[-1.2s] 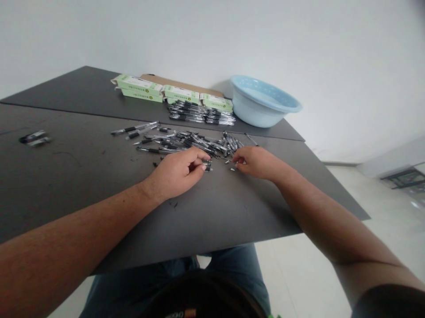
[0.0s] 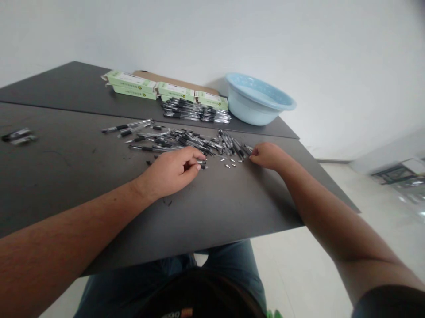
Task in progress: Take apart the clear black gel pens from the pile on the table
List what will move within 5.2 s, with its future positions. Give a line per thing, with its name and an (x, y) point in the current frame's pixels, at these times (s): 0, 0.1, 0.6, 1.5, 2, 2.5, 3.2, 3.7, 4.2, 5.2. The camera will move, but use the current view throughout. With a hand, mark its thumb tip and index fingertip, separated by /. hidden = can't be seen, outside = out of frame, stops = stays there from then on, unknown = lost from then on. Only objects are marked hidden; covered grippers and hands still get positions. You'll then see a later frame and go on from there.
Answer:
clear gel pen with black grip: (251, 151) (251, 151) (254, 148) (214, 143) (191, 144) (251, 137) stops
left hand: (198, 167)/(202, 159) (198, 167)/(202, 160) (198, 167)/(203, 160) (202, 162)/(205, 154) (200, 159)/(199, 165) (197, 165)/(196, 167) (198, 167)/(197, 169) stops
right hand: (253, 158)/(254, 159) (253, 158)/(253, 160) (255, 157)/(256, 161) (229, 158)/(229, 161) (205, 164)/(208, 168) (248, 129)/(243, 140) (247, 133)/(242, 139) stops

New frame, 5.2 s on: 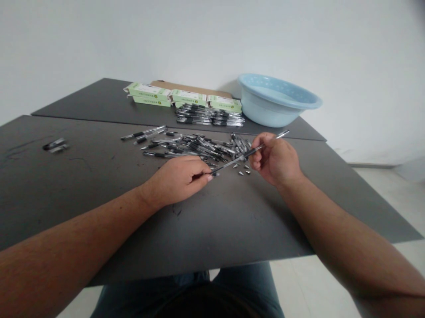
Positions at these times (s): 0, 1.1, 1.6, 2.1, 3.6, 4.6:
clear gel pen with black grip: (266, 143) (266, 143) (266, 144) (266, 144) (222, 174) (225, 171)
left hand: (210, 177)/(208, 178) (211, 177)/(209, 178) (210, 177)/(209, 177) (210, 175)/(209, 177) (207, 174)/(210, 139) (202, 167)/(202, 169)
right hand: (261, 138)/(256, 145) (261, 138)/(255, 145) (262, 138)/(256, 145) (261, 139)/(255, 147) (232, 185)/(223, 172) (231, 176)/(227, 170)

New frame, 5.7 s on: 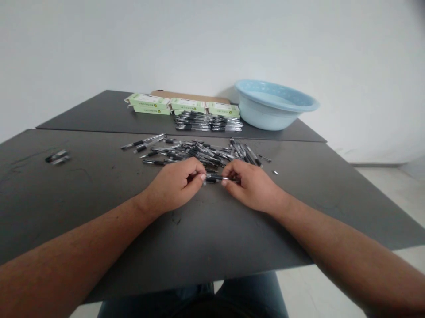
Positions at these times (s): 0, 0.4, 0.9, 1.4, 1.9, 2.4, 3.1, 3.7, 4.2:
clear gel pen with black grip: (222, 178) (221, 178) (221, 179) (219, 179) (219, 179) (219, 181) (219, 181) (248, 155) hidden
left hand: (201, 176)/(202, 178) (202, 177)/(202, 179) (202, 177)/(202, 180) (203, 178)/(202, 180) (203, 179)/(203, 180) (204, 180)/(203, 181) (204, 180)/(203, 181) (205, 181)/(207, 170) (207, 182)/(209, 176)
right hand: (227, 182)/(225, 179) (225, 182)/(224, 182) (225, 183)/(224, 181) (224, 183)/(223, 183) (223, 184)/(223, 184) (223, 185)/(223, 187) (222, 186)/(221, 185) (243, 166)/(243, 166) (253, 175)/(253, 173)

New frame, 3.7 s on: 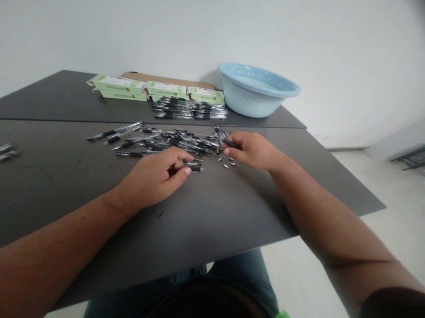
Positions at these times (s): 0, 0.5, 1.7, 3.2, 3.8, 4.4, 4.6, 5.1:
clear gel pen with black grip: hidden (236, 154) (217, 160) (215, 161) (207, 165) (207, 167) stops
left hand: (187, 171)/(189, 160) (188, 173)/(192, 166) (194, 175)/(201, 168) (189, 160)/(186, 159) (193, 167)/(192, 166) stops
right hand: (226, 154)/(227, 154) (237, 163)/(237, 161) (210, 168)/(212, 167) (211, 164)/(208, 167) (208, 170)/(203, 166) (210, 170)/(208, 169) (209, 172)/(209, 168) (209, 171)/(208, 171)

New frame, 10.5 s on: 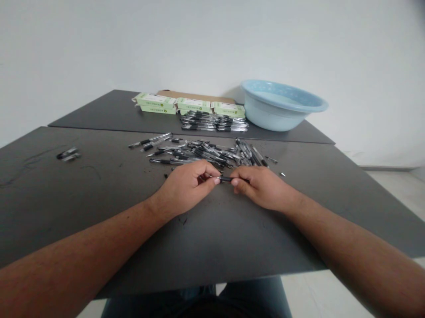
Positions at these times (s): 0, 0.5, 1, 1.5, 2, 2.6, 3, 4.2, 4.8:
clear gel pen with black grip: (230, 179) (232, 179) (232, 182) (259, 148) hidden hidden hidden hidden hidden
clear gel pen with black grip: hidden hidden hidden hidden (255, 159) (257, 160) (259, 156) (242, 179) (239, 178)
left hand: (216, 180)/(217, 179) (216, 180)/(217, 179) (216, 181)/(217, 180) (215, 179)/(216, 168) (215, 180)/(217, 170) (216, 180)/(217, 172) (216, 181)/(217, 173) (224, 195)/(230, 181) (224, 188)/(230, 180)
right hand: (233, 184)/(231, 186) (232, 184)/(230, 185) (231, 187)/(227, 189) (257, 155)/(256, 154) (251, 162)/(248, 159) (254, 164)/(256, 163) (258, 162)/(258, 160) (236, 188)/(234, 186) (231, 186)/(233, 185)

